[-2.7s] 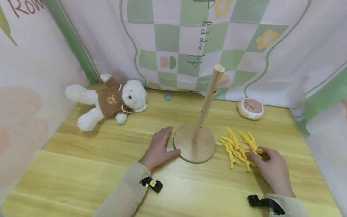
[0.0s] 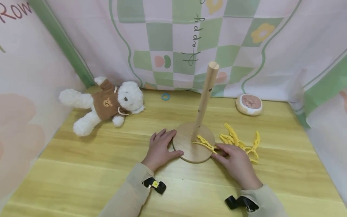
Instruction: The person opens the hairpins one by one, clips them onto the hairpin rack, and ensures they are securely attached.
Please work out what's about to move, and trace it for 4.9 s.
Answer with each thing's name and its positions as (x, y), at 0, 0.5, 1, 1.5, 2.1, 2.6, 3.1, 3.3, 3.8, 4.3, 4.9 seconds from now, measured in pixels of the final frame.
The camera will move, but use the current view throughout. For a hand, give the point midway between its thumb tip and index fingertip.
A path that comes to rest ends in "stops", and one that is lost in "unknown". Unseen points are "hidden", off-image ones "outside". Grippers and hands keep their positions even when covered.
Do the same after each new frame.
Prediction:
yellow hair clip: (205, 143) (202, 142) (196, 141) stops
yellow hair clip: (232, 133) (232, 133) (232, 133) (232, 133) (232, 133) (232, 133) (232, 133) (235, 131) (235, 132) (236, 132) (224, 130)
right hand: (220, 150) (217, 149) (211, 146) (212, 145) (226, 139) (240, 135) (249, 137) (251, 137) (252, 140) (253, 139) (243, 140)

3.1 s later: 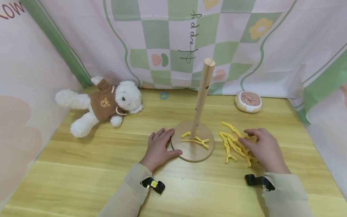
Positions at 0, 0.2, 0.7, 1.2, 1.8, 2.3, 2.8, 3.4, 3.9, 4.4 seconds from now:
yellow hair clip: (234, 129) (234, 129) (234, 130) (235, 130) (223, 128) (214, 133) (210, 138) (210, 141) (220, 153) (217, 152)
right hand: (248, 134) (250, 135) (251, 138) (253, 137) (242, 138) (232, 144) (231, 148) (228, 147) (228, 150) (227, 168)

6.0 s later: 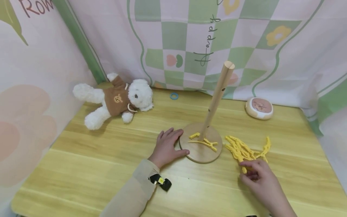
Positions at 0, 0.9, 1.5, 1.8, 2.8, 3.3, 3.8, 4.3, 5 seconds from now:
yellow hair clip: (236, 154) (230, 151) (217, 145) (215, 143) (210, 140) (210, 140) (208, 139) (204, 141) (204, 145)
right hand: (248, 169) (246, 161) (234, 156) (231, 153) (228, 148) (226, 146) (222, 144) (218, 145) (219, 148)

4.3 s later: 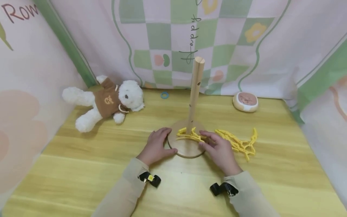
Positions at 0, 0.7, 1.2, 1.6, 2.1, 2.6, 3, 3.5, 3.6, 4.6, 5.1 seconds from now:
yellow hair clip: hidden hidden hidden hidden (235, 145) (235, 145) (236, 148) (240, 145) (237, 145) (214, 142) (208, 143)
right hand: (208, 139) (208, 141) (211, 142) (216, 143) (239, 146) (257, 149) (254, 154) (258, 148) (254, 148) (232, 150) (226, 151)

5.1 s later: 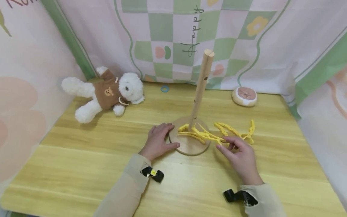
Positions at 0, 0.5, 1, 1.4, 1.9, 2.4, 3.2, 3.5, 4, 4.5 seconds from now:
yellow hair clip: (209, 135) (205, 138) (206, 154) (218, 140) (210, 132) (206, 130) (203, 131) (200, 132) (198, 131) (194, 132)
right hand: (225, 143) (229, 141) (224, 143) (234, 138) (231, 132) (224, 130) (221, 129) (217, 129) (216, 126) (211, 126)

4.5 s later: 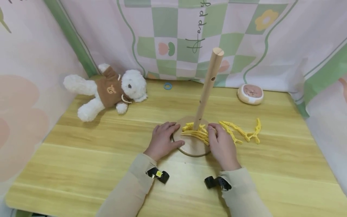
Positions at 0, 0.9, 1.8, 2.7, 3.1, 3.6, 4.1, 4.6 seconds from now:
yellow hair clip: (258, 128) (258, 128) (258, 128) (258, 130) (259, 131) (251, 123) (233, 124) (220, 128)
right hand: (216, 125) (216, 136) (223, 134) (272, 137) (273, 138) (267, 130) (251, 134) (237, 139)

